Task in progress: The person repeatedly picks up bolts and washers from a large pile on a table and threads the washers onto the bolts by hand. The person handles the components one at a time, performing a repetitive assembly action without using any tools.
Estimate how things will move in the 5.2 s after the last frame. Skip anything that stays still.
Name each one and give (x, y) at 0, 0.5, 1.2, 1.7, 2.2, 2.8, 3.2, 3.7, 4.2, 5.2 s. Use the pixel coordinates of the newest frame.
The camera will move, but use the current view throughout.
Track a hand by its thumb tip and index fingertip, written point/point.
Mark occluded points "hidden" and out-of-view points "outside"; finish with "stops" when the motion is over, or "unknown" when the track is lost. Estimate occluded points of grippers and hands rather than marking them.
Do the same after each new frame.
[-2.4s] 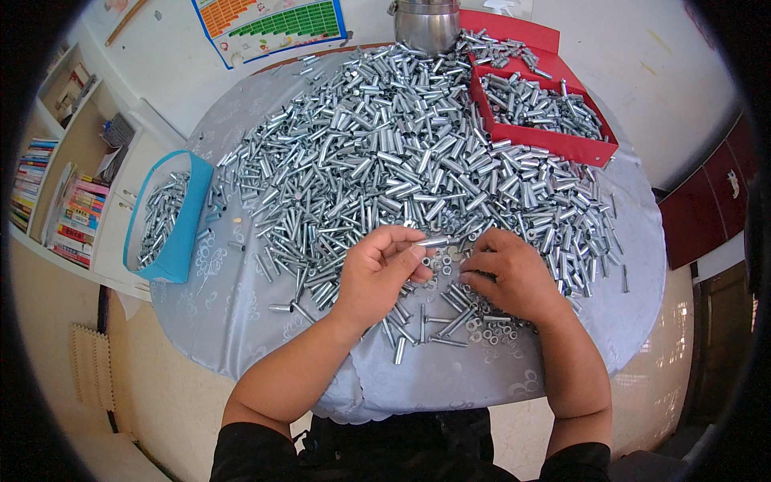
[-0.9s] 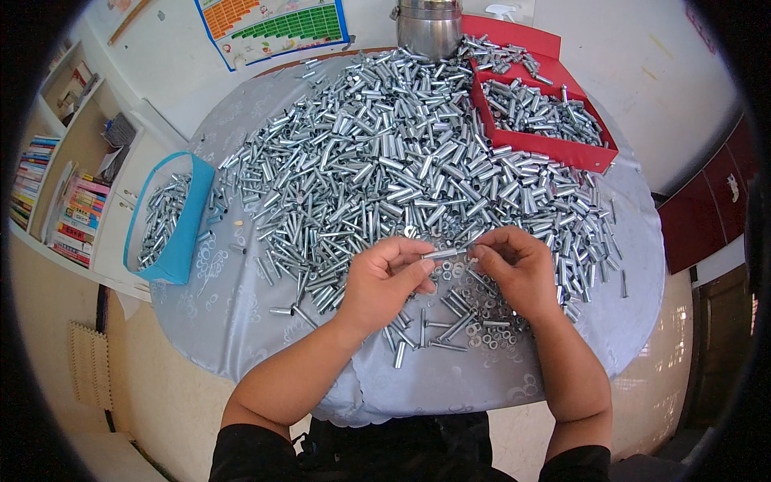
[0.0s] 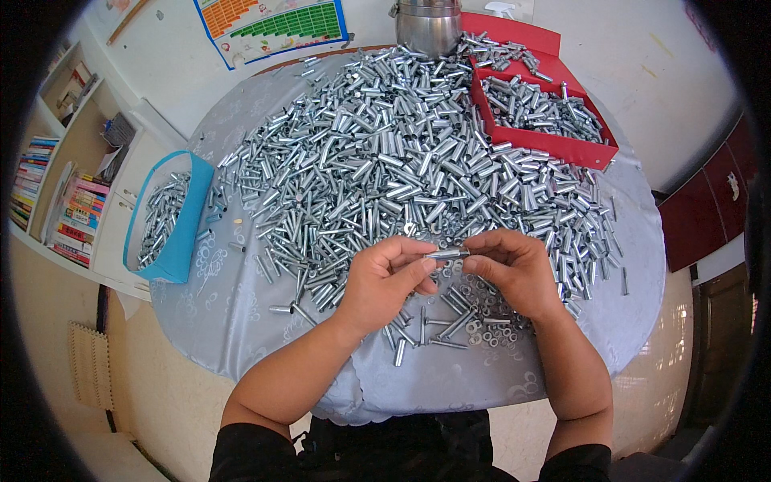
sleeved anchor bolt: (447, 254) (439, 248) (442, 250) (445, 251) (447, 253) (433, 241) (441, 248) (446, 254) (448, 257) (443, 251)
left hand: (430, 263)/(435, 251) (424, 257)/(429, 244) (425, 258)/(430, 245) (426, 261)/(431, 248) (427, 261)/(433, 250) (418, 250)/(421, 239) (422, 257)/(426, 244) (429, 262)/(434, 249) (430, 265)/(434, 251) (425, 258)/(431, 246)
right hand: (469, 264)/(468, 248) (477, 273)/(476, 260) (477, 281)/(478, 276) (481, 252)/(483, 249) (475, 253)/(476, 251) (472, 280)/(470, 271) (470, 267)/(474, 257) (473, 257)/(472, 249) (468, 264)/(469, 252) (474, 295)/(475, 285)

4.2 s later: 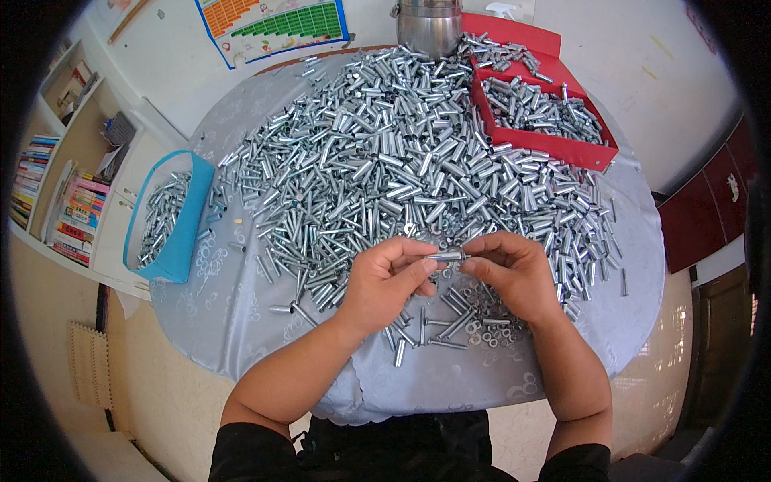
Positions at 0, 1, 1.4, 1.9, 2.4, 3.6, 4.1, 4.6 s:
right hand: (468, 265)/(469, 252) (474, 295)/(475, 285) (473, 261)/(475, 249) (471, 263)/(469, 251) (470, 261)/(468, 252) (466, 268)/(471, 256) (466, 271)/(470, 256) (466, 276)/(468, 261)

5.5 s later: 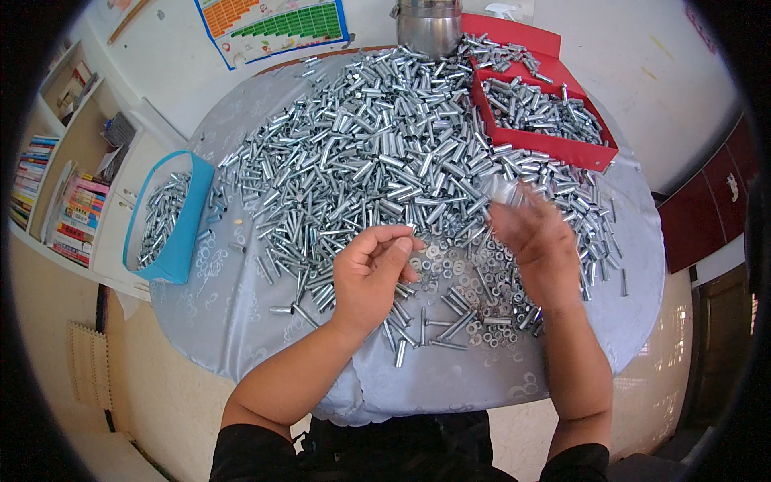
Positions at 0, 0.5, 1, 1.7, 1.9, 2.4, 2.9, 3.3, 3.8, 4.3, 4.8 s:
steel bolt: hidden hidden hidden hidden (417, 258) (424, 260) (424, 248) (435, 257) (442, 255) (437, 254) (435, 261)
metal sleeve tube: (496, 321) (496, 321) (496, 321) (496, 321) (496, 321) (491, 317) (469, 270) (465, 267) (473, 260) (467, 252) (456, 258)
left hand: (404, 242)/(410, 233) (399, 240)/(401, 231) (407, 261)/(410, 248) (414, 262)/(411, 255) (416, 265)/(414, 256) (410, 266)/(419, 256) (422, 261)/(423, 244) (419, 254)/(427, 241) (422, 259)/(429, 244) (426, 259)/(434, 247) (439, 279)/(444, 253)
right hand: (528, 228)/(508, 208) (534, 211)/(512, 218) (517, 221)/(504, 227) (489, 243)/(487, 246) (489, 279)/(493, 273) (494, 325)/(496, 311) (476, 283)/(472, 266) (475, 285)/(469, 264) (479, 272)/(473, 254) (478, 261)/(475, 249) (476, 260)/(475, 258)

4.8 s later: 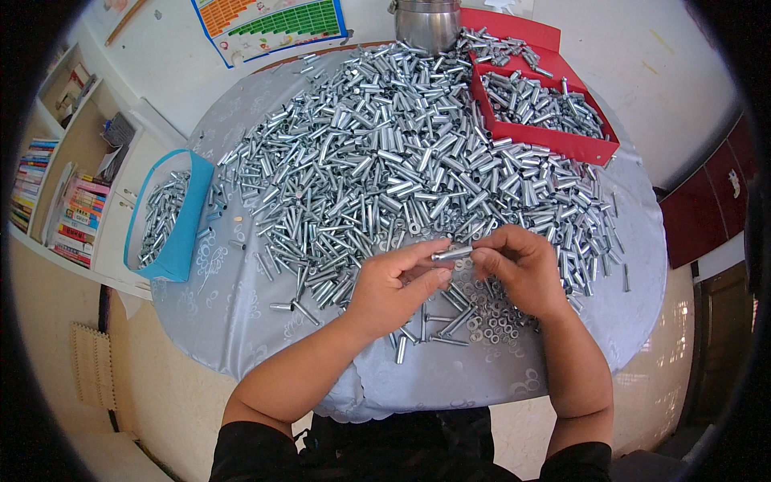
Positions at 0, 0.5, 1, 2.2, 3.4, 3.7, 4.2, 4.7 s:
metal sleeve tube: (457, 253) (443, 244) (448, 248) stops
left hand: (440, 275)/(445, 248) (426, 257)/(430, 244) (431, 262)/(433, 247) stops
right hand: (477, 255)/(477, 253) (477, 265)/(479, 257) (472, 268)/(471, 257) (473, 257)/(473, 254) (477, 269)/(474, 257) (472, 286)/(469, 274) (470, 292)/(465, 279) (479, 254)/(482, 248)

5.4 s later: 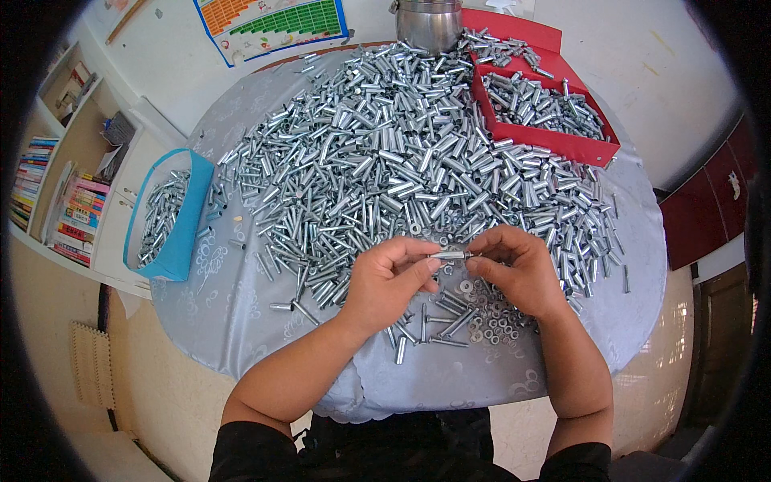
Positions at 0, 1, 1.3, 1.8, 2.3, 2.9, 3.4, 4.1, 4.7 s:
steel bolt: (435, 255) (421, 241) (423, 241) (426, 246) (432, 251) (434, 253) stops
metal sleeve tube: (452, 255) (437, 239) (439, 240) (442, 245) (448, 250) (451, 253) stops
small hex nut: hidden hidden hidden (469, 243) (466, 249) (470, 253) stops
left hand: (434, 264)/(437, 251) (418, 247)/(422, 237) (419, 249)/(423, 236) (423, 254)/(426, 242) (429, 260)/(433, 247) (431, 262)/(436, 248) (429, 261)/(436, 248) (436, 273)/(442, 260) (434, 267)/(439, 253)
right hand: (472, 265)/(472, 254) (468, 283)/(462, 270) (465, 287)/(464, 272) (474, 255)/(473, 238) (472, 256)/(469, 249) (470, 266)/(469, 246) (471, 264)/(471, 245) (477, 247)/(478, 261) (471, 266)/(474, 261)

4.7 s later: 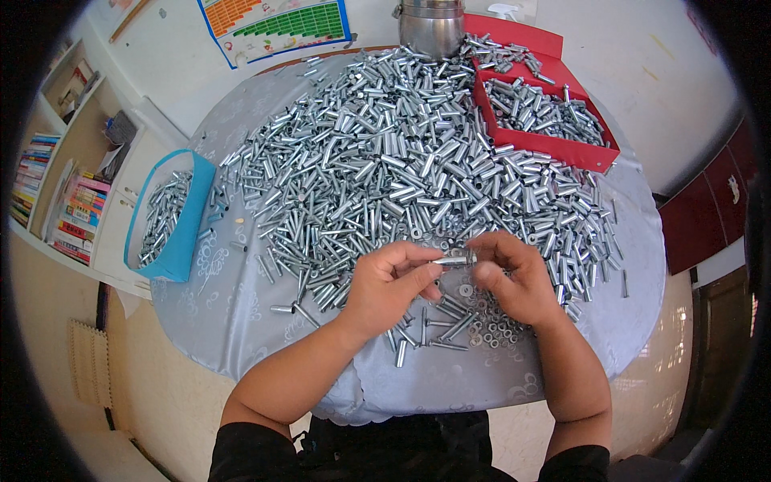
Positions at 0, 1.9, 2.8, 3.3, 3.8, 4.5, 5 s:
left hand: (435, 271)/(440, 257) (432, 267)/(436, 253) (435, 274)/(440, 259) (414, 249)/(414, 228) (391, 231)/(389, 220) (402, 258)/(393, 248) (402, 257)/(395, 255)
right hand: (471, 270)/(474, 265) (467, 276)/(470, 261) (471, 272)/(472, 262) (497, 255)/(486, 239) (537, 212)/(510, 213) (514, 222)/(499, 228) (507, 226)/(494, 231)

